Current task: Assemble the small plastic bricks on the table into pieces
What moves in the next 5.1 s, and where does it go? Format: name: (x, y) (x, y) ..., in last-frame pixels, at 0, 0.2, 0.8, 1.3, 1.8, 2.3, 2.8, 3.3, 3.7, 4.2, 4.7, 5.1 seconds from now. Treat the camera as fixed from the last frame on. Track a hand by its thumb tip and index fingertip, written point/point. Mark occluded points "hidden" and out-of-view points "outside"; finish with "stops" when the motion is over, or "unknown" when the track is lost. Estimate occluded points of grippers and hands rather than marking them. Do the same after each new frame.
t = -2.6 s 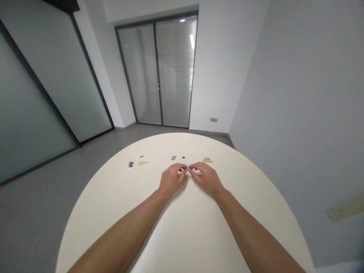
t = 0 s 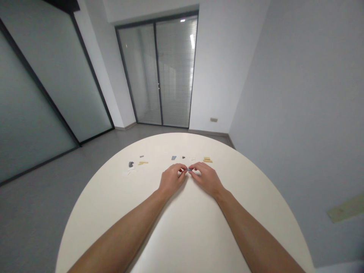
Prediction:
gray flat plastic brick: (187, 170) (187, 170) (188, 171) (188, 171) (188, 170) (187, 171) (187, 171) (187, 171) (187, 171) (187, 172) (184, 172) (173, 163)
left hand: (185, 171)/(187, 170) (186, 170)/(187, 169) (185, 171)/(187, 170) (185, 172)/(188, 171) (186, 171)/(187, 170) (184, 173)/(188, 171) (185, 171)/(188, 170) (185, 172)/(188, 170) (184, 173)/(188, 170) (186, 173)/(188, 171) (184, 173)/(186, 172) (174, 164)/(177, 162)

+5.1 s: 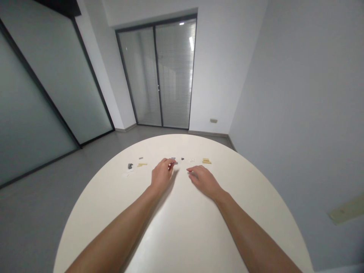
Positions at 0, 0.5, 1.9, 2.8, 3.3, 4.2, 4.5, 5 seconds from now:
tiny gray plastic brick: (141, 159) (141, 159) (141, 159) hidden hidden (184, 175) stops
left hand: (173, 165)/(176, 164) (170, 160)/(170, 160) (173, 160)/(170, 157) (157, 162)/(148, 157) (166, 170)/(166, 165) (183, 178)/(188, 173) (184, 177)/(185, 172) (183, 176)/(186, 176)
right hand: (191, 175)/(187, 171) (191, 175)/(187, 171) (191, 175)/(188, 171) (192, 175)/(188, 172) (191, 176)/(187, 172) (188, 178)/(185, 178) stops

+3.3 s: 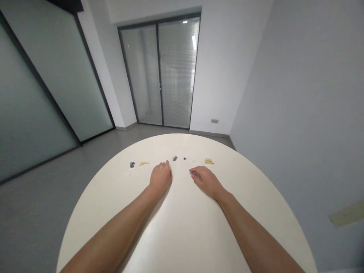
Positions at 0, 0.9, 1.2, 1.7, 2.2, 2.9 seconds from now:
left hand: (168, 169)/(167, 164) (185, 177)/(190, 173) (186, 177)/(187, 172) stops

